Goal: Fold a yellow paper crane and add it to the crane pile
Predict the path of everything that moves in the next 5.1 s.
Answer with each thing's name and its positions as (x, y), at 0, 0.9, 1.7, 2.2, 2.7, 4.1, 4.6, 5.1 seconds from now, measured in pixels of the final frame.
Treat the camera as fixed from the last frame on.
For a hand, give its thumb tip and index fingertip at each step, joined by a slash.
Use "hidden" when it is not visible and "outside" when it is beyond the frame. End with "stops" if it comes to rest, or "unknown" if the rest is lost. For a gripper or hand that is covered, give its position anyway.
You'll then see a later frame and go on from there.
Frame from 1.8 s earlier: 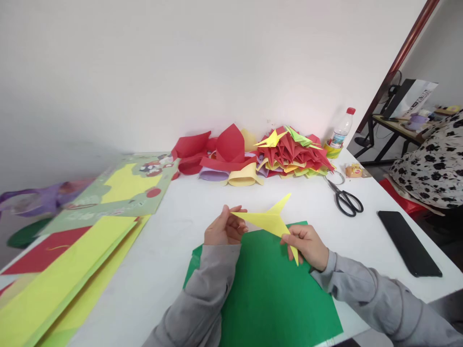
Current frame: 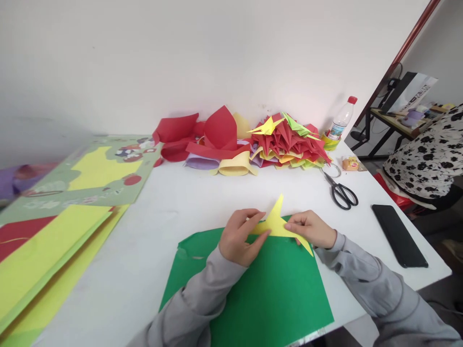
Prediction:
left hand: (265, 229)/(266, 218) (264, 223)/(258, 209) (269, 237)/(270, 218) (268, 234)/(273, 225) (268, 238)/(273, 234) (264, 231)/(270, 230) (265, 231)/(271, 234) (264, 230)/(269, 237)
right hand: (281, 226)/(291, 237) (281, 228)/(295, 239) (280, 240)/(281, 229) (282, 234)/(286, 235) (282, 238)/(282, 242) (284, 230)/(282, 232) (283, 229)/(283, 235) (278, 232)/(275, 233)

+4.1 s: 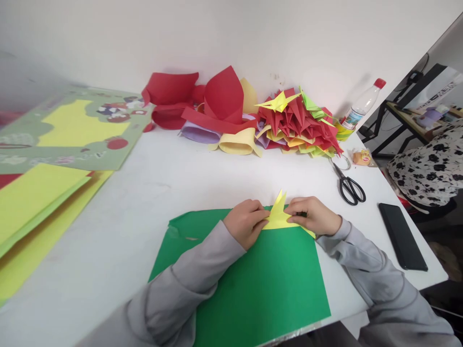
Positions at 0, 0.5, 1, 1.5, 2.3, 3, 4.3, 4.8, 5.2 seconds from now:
left hand: (265, 218)/(272, 218) (266, 218)/(273, 221) (266, 217)/(270, 224) (260, 219)/(259, 227) (258, 221)/(263, 215) (262, 220)/(256, 227) (254, 220)/(252, 224) (255, 221)/(250, 232) (254, 222)/(251, 231)
right hand: (287, 219)/(284, 221) (286, 218)/(286, 225) (281, 220)/(278, 222) (286, 221)/(279, 223) (295, 221)/(282, 222) (285, 224)/(292, 230) (286, 226)/(275, 222) (287, 223)/(276, 220) (293, 217)/(284, 218)

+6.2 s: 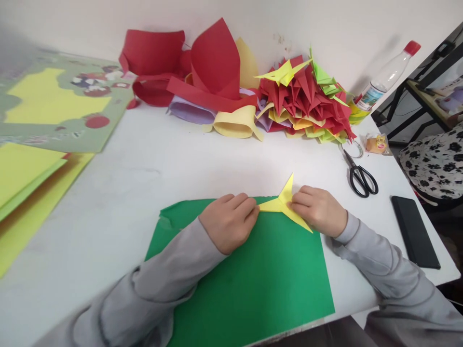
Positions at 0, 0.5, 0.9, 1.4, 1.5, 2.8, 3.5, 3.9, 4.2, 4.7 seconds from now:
left hand: (257, 210)/(254, 214) (255, 208)/(249, 215) (249, 208)/(249, 212) (241, 205)/(248, 203) (244, 206)/(252, 204) (241, 207)/(238, 211) (278, 252)/(268, 220) (277, 252)/(268, 217) (279, 253)/(268, 217) (277, 248)/(260, 209)
right hand: (291, 206)/(295, 212) (290, 209)/(295, 214) (291, 212)/(298, 220) (292, 213)/(297, 222) (291, 213)/(297, 223) (293, 215)/(293, 223) (291, 216)/(290, 221) stops

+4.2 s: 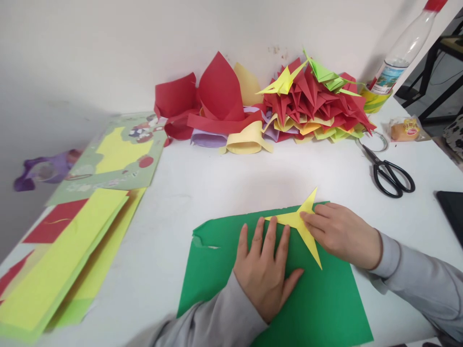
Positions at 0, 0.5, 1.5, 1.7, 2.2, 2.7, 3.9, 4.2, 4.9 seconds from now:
left hand: (302, 266)/(287, 228) (298, 261)/(277, 221) (296, 258)/(287, 220) (295, 258)/(287, 219) (295, 259)/(287, 222) (296, 255)/(291, 216) (307, 263)/(304, 230) (303, 261)/(296, 230) (304, 259)/(300, 217)
right hand: (310, 227)/(309, 230) (310, 226)/(309, 229) (309, 226)/(309, 228) (309, 224)/(303, 225) (305, 229)/(297, 227) (310, 216)/(311, 225) (306, 221)/(308, 222) (305, 224)/(310, 227) (305, 224)/(309, 226)

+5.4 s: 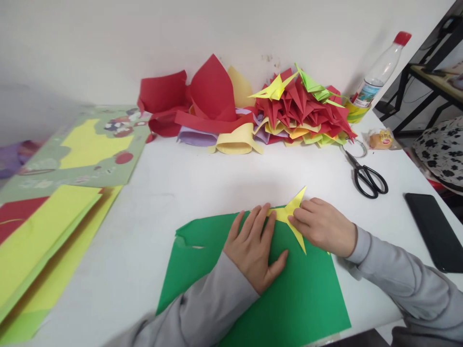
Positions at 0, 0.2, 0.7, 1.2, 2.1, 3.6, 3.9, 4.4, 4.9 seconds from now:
left hand: (284, 247)/(277, 214) (278, 243)/(276, 217) (279, 244)/(273, 217) (277, 244)/(278, 218) (278, 243)/(277, 222) (289, 243)/(281, 214) (287, 246)/(290, 218) (289, 246)/(292, 217) (293, 247)/(296, 223)
right hand: (292, 223)/(295, 224) (292, 221)/(297, 225) (290, 222)/(298, 229) (290, 225)/(298, 231) (289, 225)/(298, 232) (300, 226)/(295, 225) (304, 223)/(293, 224) (303, 220)/(297, 219) (305, 218)/(304, 213)

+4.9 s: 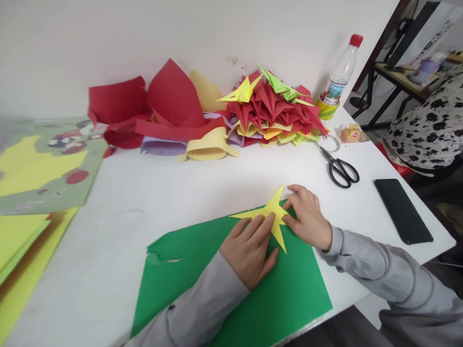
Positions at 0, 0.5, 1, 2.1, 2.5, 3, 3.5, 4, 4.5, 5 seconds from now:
left hand: (275, 245)/(277, 221) (289, 244)/(279, 212) (289, 244)/(281, 214) (290, 244)/(282, 214) (277, 249)/(273, 222) (277, 244)/(278, 223) (276, 248)/(274, 225) (275, 255)/(259, 223) (241, 229)/(229, 218) (246, 222)/(238, 222)

